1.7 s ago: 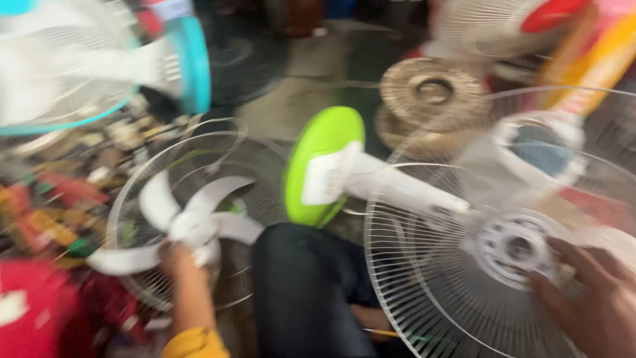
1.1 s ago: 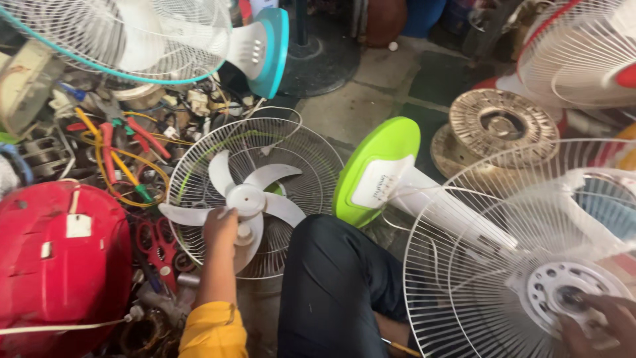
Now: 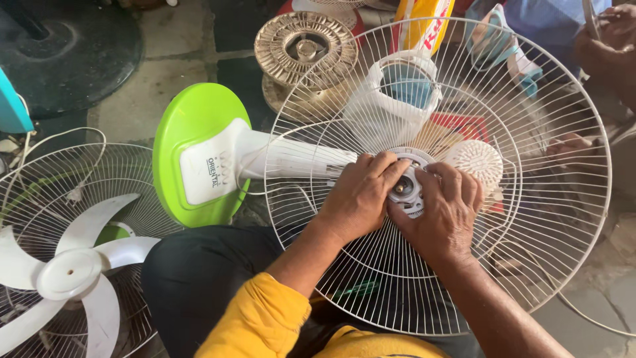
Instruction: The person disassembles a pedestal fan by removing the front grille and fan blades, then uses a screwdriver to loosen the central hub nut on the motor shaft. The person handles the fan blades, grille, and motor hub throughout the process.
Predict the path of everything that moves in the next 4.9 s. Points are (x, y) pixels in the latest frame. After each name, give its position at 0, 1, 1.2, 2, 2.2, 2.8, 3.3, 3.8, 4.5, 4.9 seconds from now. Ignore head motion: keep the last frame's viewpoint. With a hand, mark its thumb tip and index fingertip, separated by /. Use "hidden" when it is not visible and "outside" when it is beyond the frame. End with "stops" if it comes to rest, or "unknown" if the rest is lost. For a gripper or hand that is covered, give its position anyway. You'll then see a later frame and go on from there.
white wire rear fan grille: (427, 181) (424, 185) (422, 184) (422, 184) (421, 184) (421, 184) stops
left hand: (383, 194)/(405, 159) (388, 219)/(386, 176) (383, 214)/(376, 176) (384, 205)/(382, 182) (385, 195)/(385, 162) (385, 206)/(380, 181) (382, 203)/(381, 175) (382, 196)/(390, 166) (382, 195)/(388, 162) (373, 196)/(374, 178)
right hand: (391, 204)/(420, 170) (399, 211)/(394, 165) (406, 211)/(386, 167) (408, 202)/(393, 163) (399, 210)/(401, 164) (406, 209)/(396, 166) (391, 209)/(403, 166) (388, 211)/(414, 162) (387, 213)/(405, 162) (394, 209)/(401, 151)

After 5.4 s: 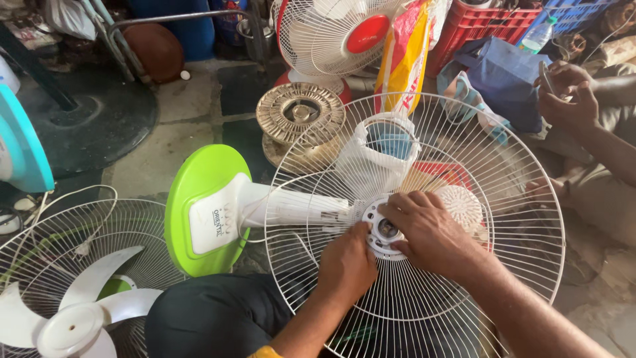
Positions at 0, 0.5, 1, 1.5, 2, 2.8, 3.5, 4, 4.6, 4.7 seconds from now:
left hand: (368, 245)/(366, 224) (375, 250)/(371, 223) (375, 246)/(377, 213) (376, 236)/(384, 205) (375, 227)/(374, 207) (367, 228)/(372, 210) (376, 231)/(384, 207) (372, 253)/(368, 226) stops
right hand: (388, 251)/(380, 203) (390, 250)/(381, 207) (384, 251)/(394, 207) (382, 253)/(398, 204) (388, 250)/(384, 202) (381, 254)/(390, 202) (378, 258)/(396, 207) (389, 254)/(376, 212) stops

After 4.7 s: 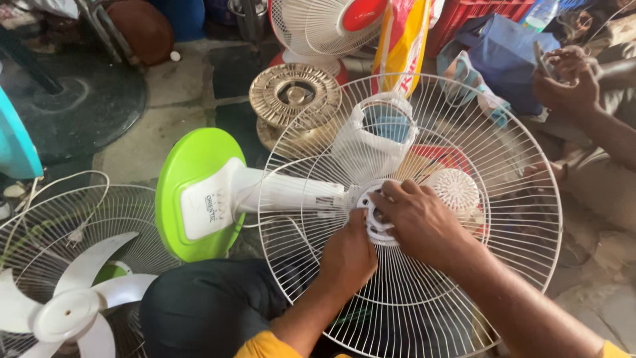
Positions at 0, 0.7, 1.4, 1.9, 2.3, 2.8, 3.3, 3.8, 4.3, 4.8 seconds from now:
white wire rear fan grille: (400, 212) (402, 211) (402, 212) (400, 213) (389, 209) stops
white plastic grille lock nut: (382, 214) (382, 214) (383, 213) (384, 213) (383, 199) (380, 192) (382, 194) (380, 194) (379, 194) (375, 193)
left hand: (369, 236)/(364, 208) (368, 232)/(363, 211) (372, 234)/(365, 201) (373, 243)/(365, 205) (373, 215)/(379, 186) (366, 209)/(364, 187) (367, 214)/(358, 193) (363, 214)/(359, 186) (372, 212)/(363, 191) (367, 212)/(360, 186)
right hand: (386, 236)/(372, 192) (389, 232)/(370, 193) (381, 240)/(388, 186) (396, 232)/(379, 199) (384, 231)/(385, 190) (367, 200)/(394, 184) (379, 217)/(372, 183) (378, 212)/(383, 184) (372, 207)/(387, 182) (374, 208)/(371, 188)

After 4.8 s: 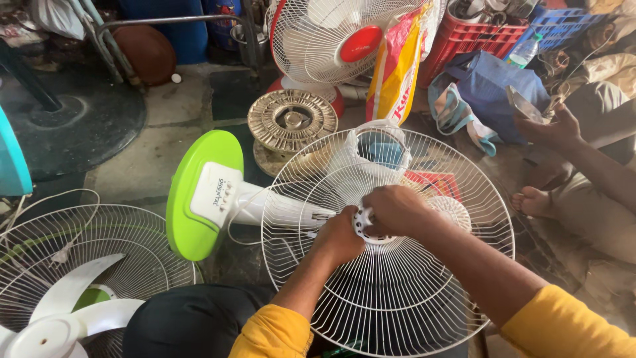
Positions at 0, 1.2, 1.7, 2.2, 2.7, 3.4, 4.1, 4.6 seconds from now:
left hand: (361, 236)/(354, 209) (360, 239)/(353, 216) (350, 238)/(353, 210) (350, 235)/(352, 207) (347, 236)/(354, 207) (355, 230)/(356, 207) (352, 233)/(358, 210) (347, 235)/(355, 211)
right hand: (369, 233)/(366, 212) (367, 243)/(355, 210) (366, 235)/(361, 220) (358, 232)/(363, 210) (375, 231)/(354, 214) (367, 229)/(357, 213) (372, 235)/(358, 215) (372, 235)/(356, 227)

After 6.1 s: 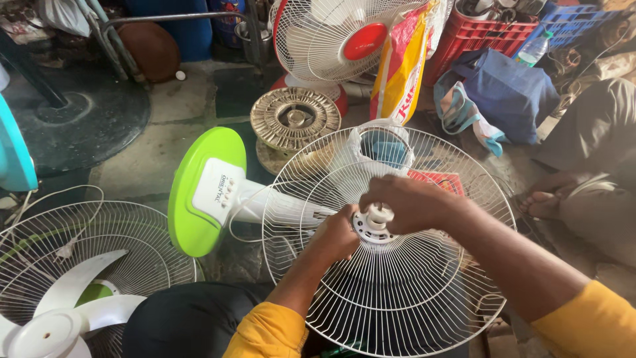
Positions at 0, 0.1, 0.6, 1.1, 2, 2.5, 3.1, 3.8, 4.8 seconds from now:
white wire rear fan grille: (385, 233) (385, 231) (387, 224) (369, 140) (160, 258) (196, 266) outside (345, 80) hidden
front fan grille with green rim: (86, 296) (86, 296) (86, 296) (86, 296) (86, 296) (86, 296) (86, 296) (86, 296) (26, 259)
white five-blade fan propeller: (48, 335) (48, 335) (48, 335) (48, 335) (48, 335) (48, 335) (48, 335) (48, 335) outside
white plastic grille lock nut: (379, 214) (401, 190) (497, 219) (436, 217) (318, 212) (309, 211) (245, 219) (160, 229) (77, 162)
left hand: (355, 231)/(358, 207) (348, 235)/(350, 206) (289, 269)/(279, 252) (236, 245)/(218, 209) outside outside/(69, 348) outside (125, 354)/outside (19, 357)/(26, 351)
right hand: (388, 225)/(362, 208) (402, 210)/(384, 181) (509, 205)/(486, 203) (428, 173)/(413, 170) (300, 248)/(294, 214) (297, 236)/(286, 205) (250, 180)/(223, 184) (390, 151)/(372, 143) unknown

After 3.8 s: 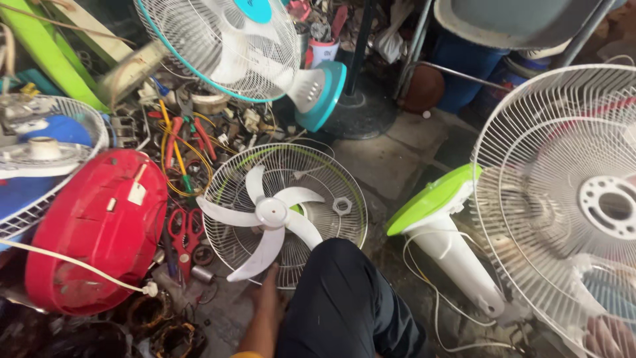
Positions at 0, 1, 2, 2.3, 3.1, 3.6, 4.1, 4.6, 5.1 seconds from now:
white wire rear fan grille: (608, 207) hidden (300, 224) (298, 205) (319, 192) stops
white fan body with green base: (449, 249) (449, 249) (449, 249) (449, 249) (436, 251) (435, 248) (434, 247) (449, 243) (450, 201)
front fan grille with green rim: (285, 214) (281, 167) (307, 159) (299, 191) (296, 190) (291, 190) stops
white five-blade fan propeller: (271, 212) (257, 150) (263, 135) (263, 169) (274, 183) stops
white plastic grille lock nut: (342, 206) (344, 134) (376, 129) (354, 173) (340, 187) stops
left hand: (272, 261)/(262, 264) (245, 213)/(248, 213) (236, 224)/(246, 217) (240, 238)/(250, 235) (289, 235)/(286, 217) (397, 319)/(399, 299) (400, 315)/(403, 302) (386, 208)/(369, 196) (388, 172)/(377, 168)

